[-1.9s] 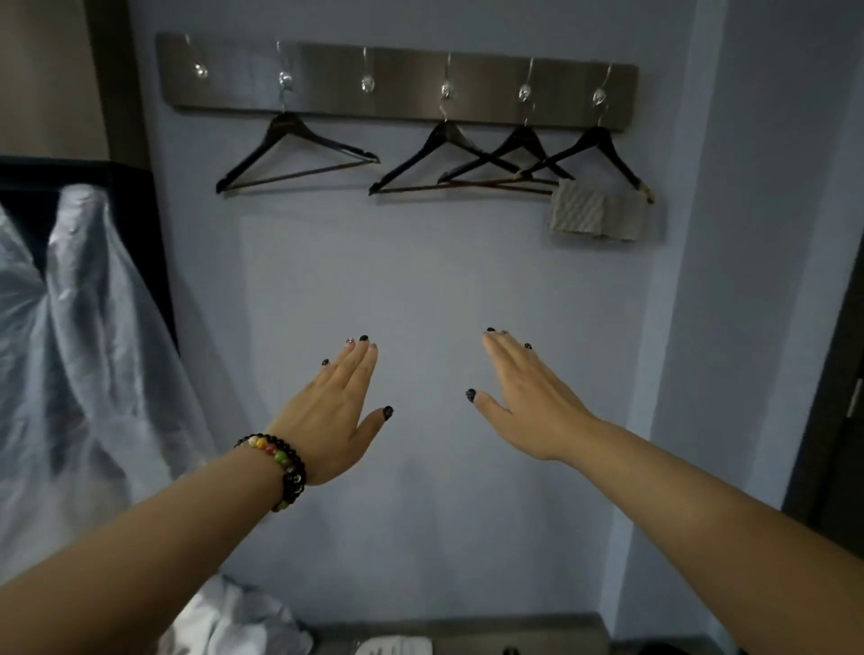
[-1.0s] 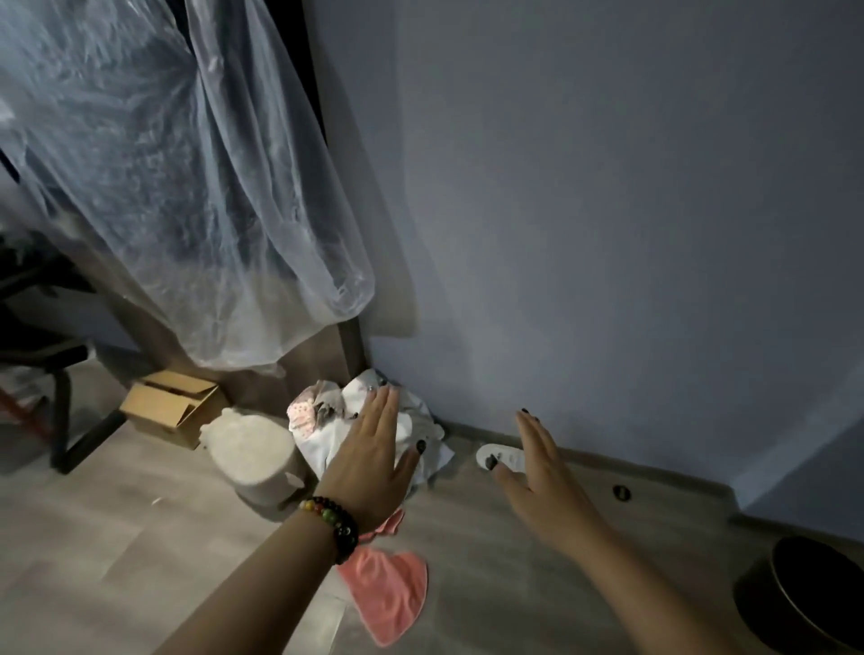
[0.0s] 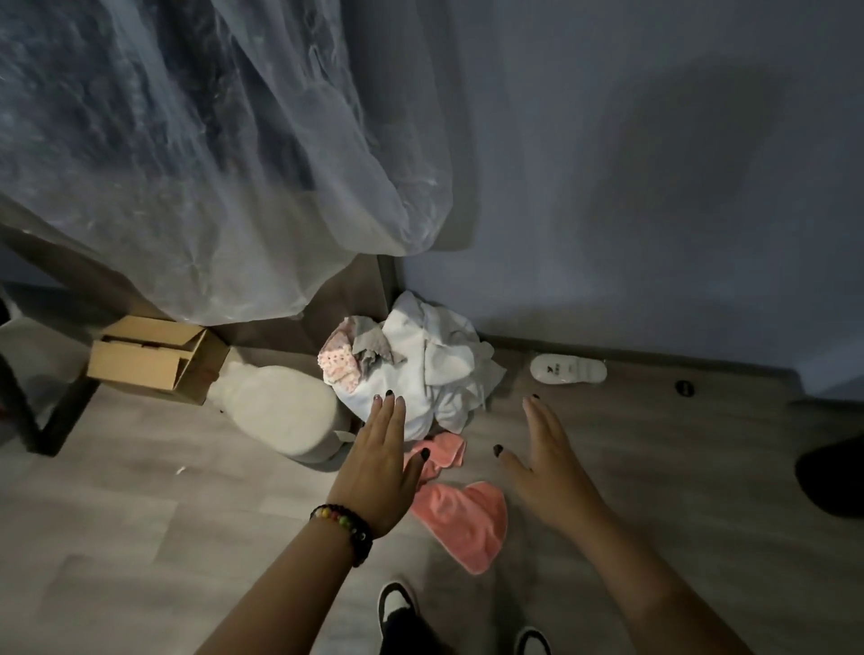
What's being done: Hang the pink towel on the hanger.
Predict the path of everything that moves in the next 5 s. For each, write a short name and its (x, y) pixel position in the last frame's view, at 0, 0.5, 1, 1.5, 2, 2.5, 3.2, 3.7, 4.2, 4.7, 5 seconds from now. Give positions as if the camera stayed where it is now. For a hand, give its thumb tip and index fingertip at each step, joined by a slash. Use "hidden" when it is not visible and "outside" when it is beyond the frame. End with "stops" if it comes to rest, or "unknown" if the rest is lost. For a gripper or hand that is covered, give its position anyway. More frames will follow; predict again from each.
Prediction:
gray textured cloth: (370, 342) (370, 342) (370, 342) (378, 342) (406, 377) (438, 396) (463, 425) (434, 430) (444, 430) (456, 439) (442, 447)
pink dotted towel: (339, 359) (339, 359) (339, 359) (339, 359) (339, 359) (339, 359) (339, 359) (339, 359) (354, 358) (437, 395) (427, 397)
left hand: (423, 441)/(397, 387) (415, 437)/(395, 401) (409, 441)/(393, 416) (379, 363)/(362, 339) (396, 384)/(396, 387) (417, 417)/(414, 418) (443, 419)/(443, 420) (396, 394)/(400, 398) (384, 380)/(374, 373) (430, 397)/(430, 394) (431, 411)/(423, 389)
right hand: (499, 445)/(526, 390) (465, 436)/(487, 400) (442, 445)/(457, 419) (426, 437)/(438, 408) (428, 419)/(442, 393) (463, 395)/(459, 396) (470, 401)/(465, 399) (436, 424)/(444, 427) (446, 418)/(450, 421) (442, 409)/(449, 387) (439, 414)/(439, 402)

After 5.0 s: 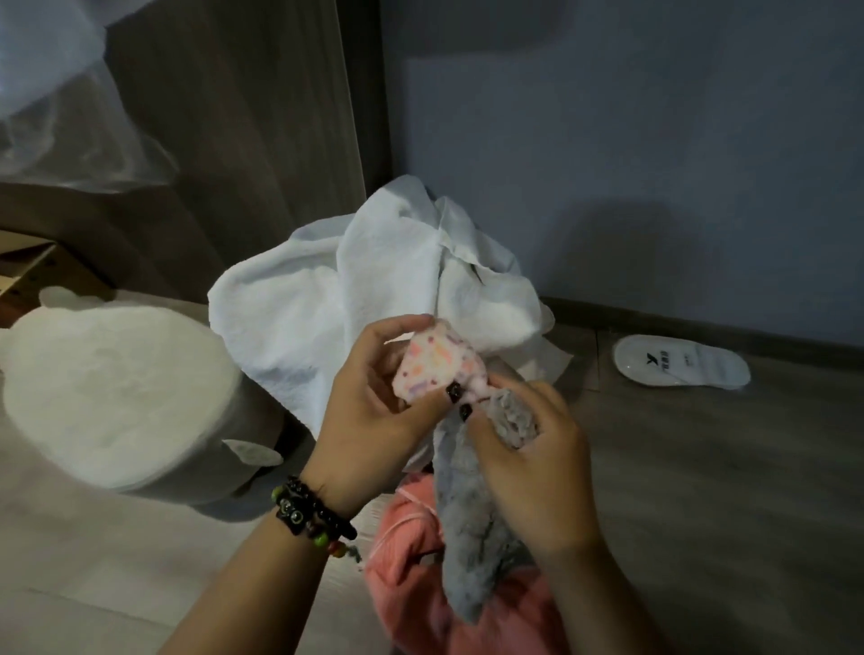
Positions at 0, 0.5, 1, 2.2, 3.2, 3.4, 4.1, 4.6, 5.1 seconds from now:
gray textured cloth: (473, 506) (507, 603) hidden hidden hidden hidden hidden hidden hidden
pink dotted towel: (439, 367) (446, 413) hidden hidden hidden hidden hidden hidden hidden
left hand: (452, 396)/(432, 329) (435, 443)/(422, 386) unknown
right hand: (472, 409)/(475, 373) (507, 502)/(505, 443) unknown

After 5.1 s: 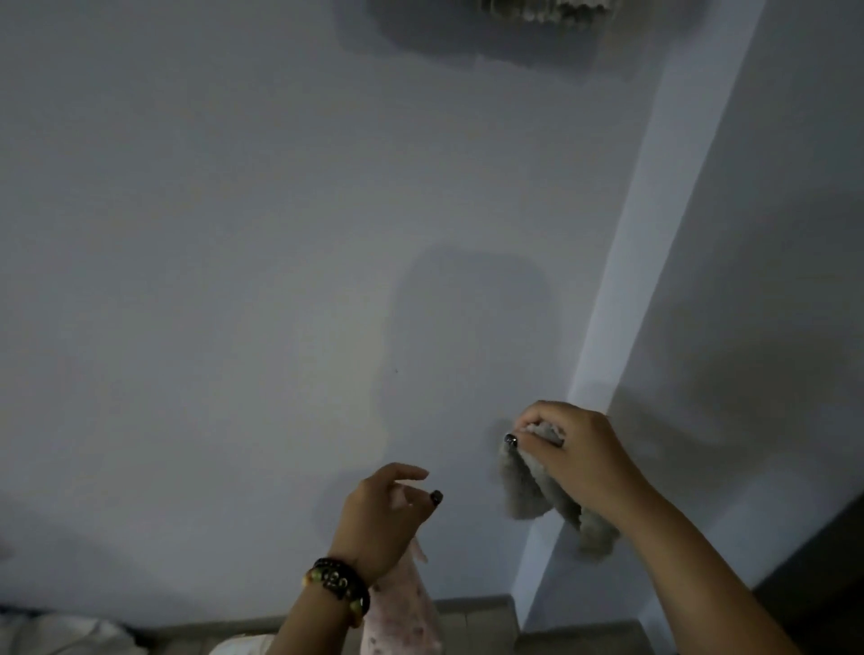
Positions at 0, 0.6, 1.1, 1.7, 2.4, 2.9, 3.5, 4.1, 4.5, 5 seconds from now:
gray textured cloth: (540, 486) (454, 484) (413, 454) (404, 437) (395, 454) (390, 472) (397, 484) (430, 453) (433, 447) (466, 436)
pink dotted towel: (401, 608) (358, 583) (299, 569) (346, 513) (303, 541) (314, 540) (287, 552) (325, 513) (323, 509) (355, 486)
left hand: (436, 492)/(430, 477) (388, 481)/(369, 489) (343, 455)/(329, 481) (372, 392)/(388, 391) (349, 404)/(358, 406) (350, 408)/(374, 393) (348, 401)/(357, 400) (357, 364)/(365, 357) (377, 367)/(381, 362) (396, 383)/(399, 379)
right hand: (519, 434)/(518, 441) (471, 370)/(472, 376) (504, 367)/(484, 366) (488, 443)/(425, 379) (414, 380)/(402, 377) (389, 379)/(390, 386) (430, 404)/(455, 423) (496, 333)/(500, 346) (511, 355)/(511, 358) (535, 338)/(525, 336)

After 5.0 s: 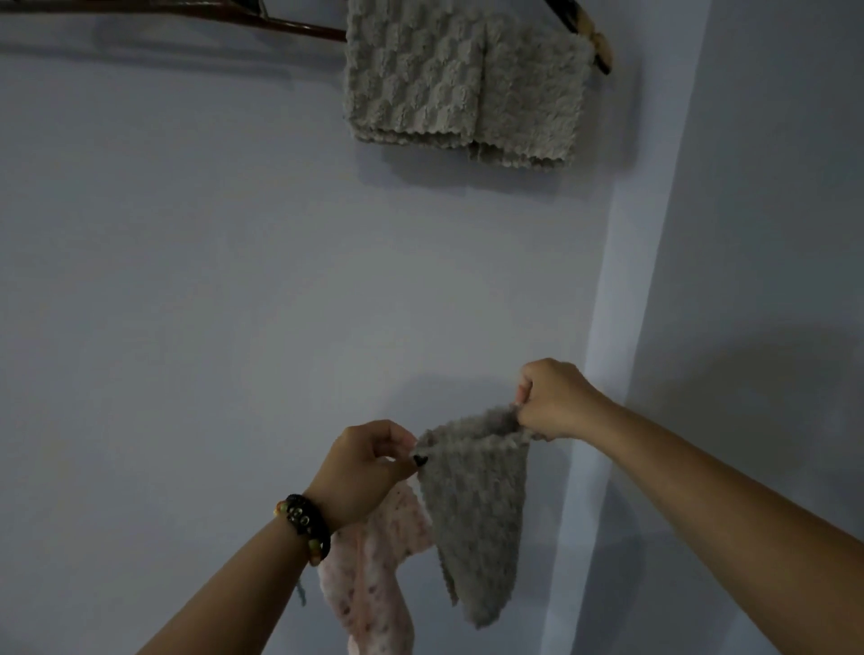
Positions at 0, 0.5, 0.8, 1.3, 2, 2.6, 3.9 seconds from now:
gray textured cloth: (477, 511) (476, 475) (483, 482) (475, 435) (350, 248) (261, 44) (401, 52)
pink dotted towel: (373, 567) (390, 555) (397, 555) (399, 525) (253, 292) (161, 145) (268, 144)
left hand: (409, 460)/(412, 456) (410, 415)/(418, 408) (415, 396)/(420, 387) (401, 332)/(410, 339) (260, 129)/(265, 140) outside outside
right hand: (533, 413)/(524, 412) (541, 397)/(533, 396) (542, 380)/(535, 384) (529, 327)/(522, 313) (393, 176)/(391, 131) (278, 9)/outside outside

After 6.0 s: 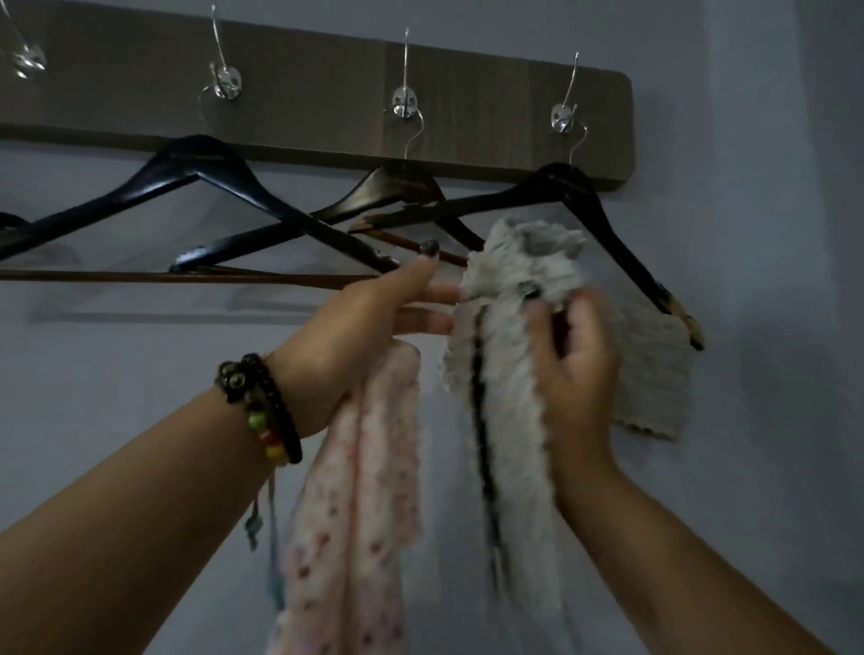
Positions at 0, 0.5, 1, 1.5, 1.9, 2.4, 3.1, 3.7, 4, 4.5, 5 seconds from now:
gray textured cloth: (510, 398) (478, 566) (390, 549) (407, 480) (455, 481) (358, 435) (350, 402) (373, 396) (335, 421) (329, 434) (298, 302)
pink dotted towel: (354, 506) (291, 635) (220, 632) (226, 530) (245, 485) (202, 429) (15, 381) (6, 439) (136, 466) (152, 400) (123, 438)
dark wooden hanger: (197, 161) (197, 161) (197, 161) (197, 161) (192, 155) (181, 142) (146, 115) (152, 130) (179, 156) stops
dark wooden hanger: (400, 185) (400, 185) (400, 185) (400, 185) (400, 185) (406, 178) (383, 158) (386, 134) (369, 150) (364, 162) (354, 178)
left hand: (439, 264)/(484, 312) (421, 412)/(450, 417) (341, 420)/(368, 436) (321, 379)/(339, 334) (287, 296)/(261, 259) (184, 229)/(200, 226) (43, 165)/(69, 171) (101, 215)/(112, 247) (186, 254)/(184, 276) (184, 158)/(192, 171) (211, 191)/(233, 217)
right hand: (537, 287)/(528, 273) (485, 430)/(441, 349) (431, 439)/(404, 437) (415, 345)/(404, 327) (437, 367)/(427, 360) (370, 319)/(356, 306) (353, 289)/(350, 270) (378, 265)/(369, 226) (323, 295)/(324, 286) (319, 307)/(311, 286) (352, 195)/(355, 193)

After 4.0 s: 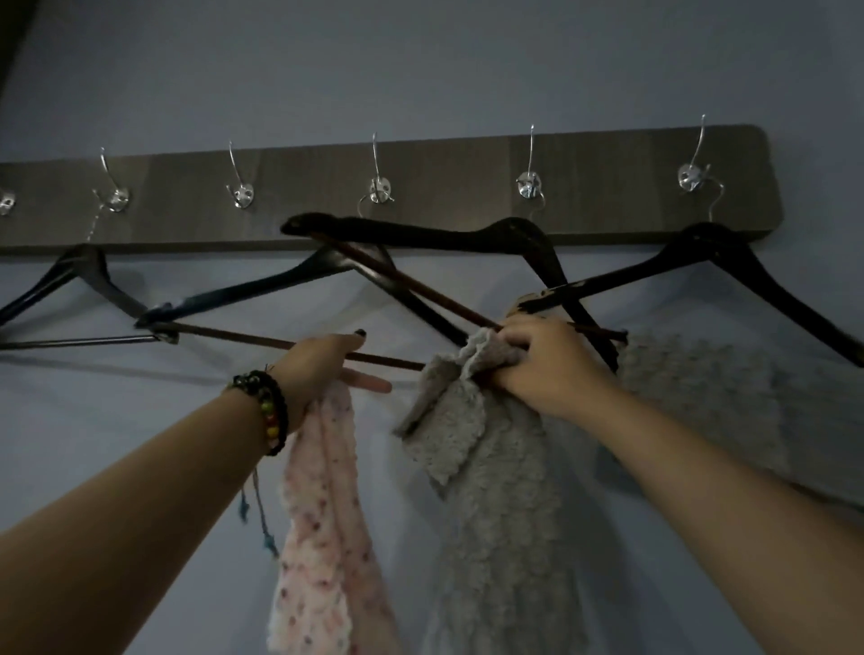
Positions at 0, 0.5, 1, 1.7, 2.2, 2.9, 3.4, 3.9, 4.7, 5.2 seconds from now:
gray textured cloth: (497, 493) (493, 507) (449, 374) (485, 413) (503, 420) (501, 403) (503, 410) (511, 404) (470, 417) (470, 384)
pink dotted towel: (324, 527) (341, 467) (325, 502) (351, 489) (360, 568) (408, 622) outside (439, 638) (383, 642) (388, 557)
dark wooden hanger: (517, 238) (514, 248) (507, 264) (521, 253) (531, 255) (549, 261) stops
left hand: (363, 337)/(352, 353) (369, 261)/(373, 271) (389, 286)/(406, 307) (408, 311)/(420, 299) (432, 390)/(439, 362) (451, 404)/(436, 387) (448, 438)/(476, 434) (476, 418)/(489, 430) (424, 408)/(435, 399) (403, 331)/(412, 331)
right hand: (478, 369)/(477, 360) (475, 380)/(466, 360) (498, 276)/(500, 274) (460, 284)/(450, 330) (493, 326)/(493, 326) (506, 448)/(497, 419) (564, 417)/(535, 407) (567, 432)/(532, 365) (525, 369)/(541, 390) (544, 332)/(542, 337)

